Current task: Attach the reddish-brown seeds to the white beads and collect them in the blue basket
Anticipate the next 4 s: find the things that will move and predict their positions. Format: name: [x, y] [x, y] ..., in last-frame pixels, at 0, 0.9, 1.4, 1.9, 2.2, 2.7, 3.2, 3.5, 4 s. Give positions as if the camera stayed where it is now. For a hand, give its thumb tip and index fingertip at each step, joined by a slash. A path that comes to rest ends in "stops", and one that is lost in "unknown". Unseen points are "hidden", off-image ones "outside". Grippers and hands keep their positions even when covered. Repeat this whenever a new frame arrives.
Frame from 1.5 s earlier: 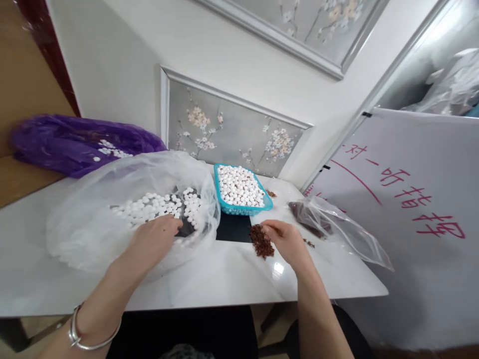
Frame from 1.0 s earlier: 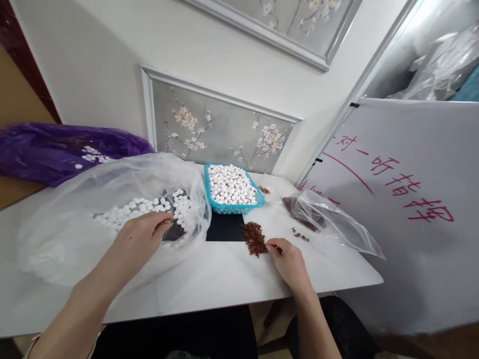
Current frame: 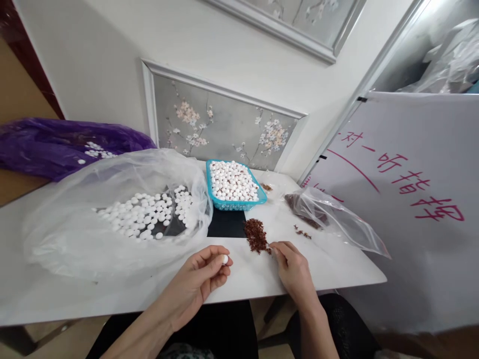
left hand: [224, 256]/[227, 255] [225, 259]/[228, 258] [222, 258]/[224, 253] [223, 260]/[224, 262] [223, 261]/[223, 260] [222, 260]/[224, 260] [221, 259]/[221, 261] stops
right hand: [277, 249]/[269, 249] [274, 244]/[269, 243] [246, 265]/[244, 272] [233, 262]/[231, 274] [235, 263]/[231, 275] [238, 264]/[231, 276] [235, 263]/[229, 275] [233, 263]/[228, 272] [230, 258]/[225, 267]

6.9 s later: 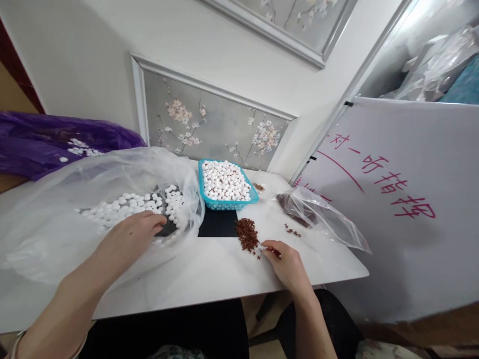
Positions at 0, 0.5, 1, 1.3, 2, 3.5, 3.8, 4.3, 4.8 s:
reddish-brown seed: hidden [254, 255] [224, 265] [216, 266] [216, 264] hidden hidden hidden hidden
left hand: [163, 225]/[167, 227] [214, 260]/[219, 254] [211, 260]/[214, 253] [209, 254]/[212, 262] [211, 255]/[213, 262] [217, 259]/[215, 253] [216, 263]/[214, 262] [221, 263]/[219, 266] [212, 256]/[218, 256]
right hand: [268, 251]/[262, 248] [258, 257]/[256, 257] [228, 262]/[227, 264] [222, 264]/[219, 272] [226, 266]/[218, 274] [220, 270]/[207, 259] [221, 269]/[208, 261] [223, 270]/[211, 265] [220, 256]/[214, 252]

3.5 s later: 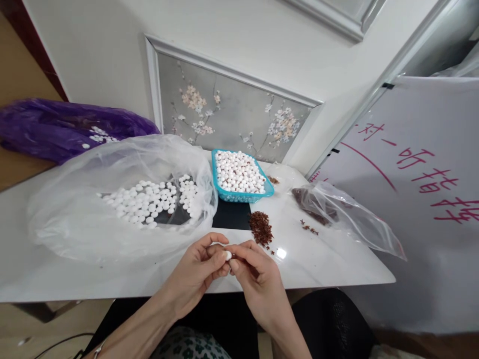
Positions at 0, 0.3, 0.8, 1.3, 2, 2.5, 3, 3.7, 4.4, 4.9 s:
white bead: hidden hidden hidden hidden hidden [208, 237] [221, 248] [221, 248] [222, 252] [225, 257]
reddish-brown seed: hidden hidden hidden hidden hidden [268, 250] [227, 253] [226, 255] [226, 254] hidden
left hand: [230, 250]/[228, 244] [230, 254]/[227, 253] [234, 255]/[231, 257] [225, 246]/[231, 247] unknown
right hand: [233, 261]/[220, 250] [234, 260]/[221, 252] [236, 261]/[224, 256] [234, 247]/[227, 243] [279, 216]/[273, 218] [274, 251]/[271, 254] [232, 254]/[229, 258] [233, 254]/[230, 262] [231, 255]/[230, 265] [231, 255]/[234, 253]

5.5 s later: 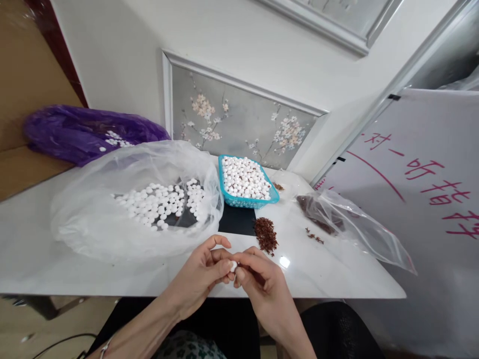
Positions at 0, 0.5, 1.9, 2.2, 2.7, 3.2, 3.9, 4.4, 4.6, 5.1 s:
white bead: hidden hidden hidden hidden [207, 232] [216, 244] [216, 251] [215, 257] [214, 258] [220, 251]
right hand: [237, 269]/[224, 266] [238, 272]/[227, 273] [180, 210]/[178, 213] [212, 221]/[215, 225] [235, 239]/[235, 240] [235, 247]/[233, 258] [228, 255]/[226, 267] [226, 255]/[226, 270] [224, 254]/[225, 268] [230, 253]/[223, 246]

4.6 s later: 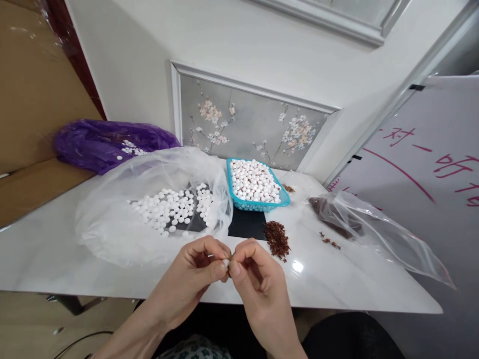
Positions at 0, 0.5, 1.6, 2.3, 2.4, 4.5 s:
white bead: [225, 263] [231, 256] [237, 268] [237, 259] [239, 260] [231, 252]
left hand: [230, 264]/[224, 264] [231, 253]/[233, 256] [239, 262]/[232, 246] [235, 251]/[236, 248] [236, 253]/[238, 249] unknown
right hand: [235, 260]/[236, 274] [242, 259]/[234, 251] [237, 268]/[223, 265] [239, 268]/[226, 258] [239, 267]/[228, 259] [237, 255]/[229, 250]

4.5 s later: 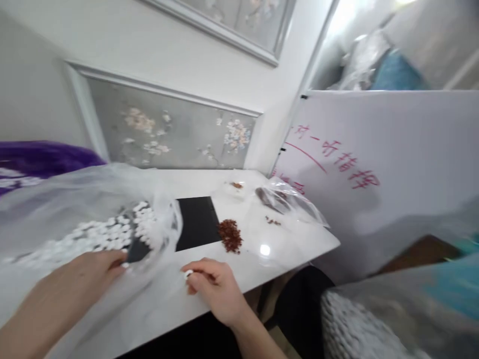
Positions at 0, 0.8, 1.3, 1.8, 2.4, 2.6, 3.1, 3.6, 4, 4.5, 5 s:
white bead: [189, 274] [189, 269] [190, 268] [192, 268] [195, 263] [203, 239] [188, 184] stops
white bead: hidden [173, 264] [162, 255] [166, 267] [165, 272] [166, 276] [169, 272] [172, 267] [182, 259] [182, 266] [186, 270]
right hand: [189, 276]/[181, 274] [189, 273]/[181, 269] [191, 271]/[182, 267] [188, 274]/[181, 272] [188, 268]/[182, 268] [197, 241]/[190, 238] [216, 204]/[208, 201] [247, 249]/[244, 252] [242, 253]/[239, 258] [204, 267]/[202, 277] [202, 268]/[198, 279]

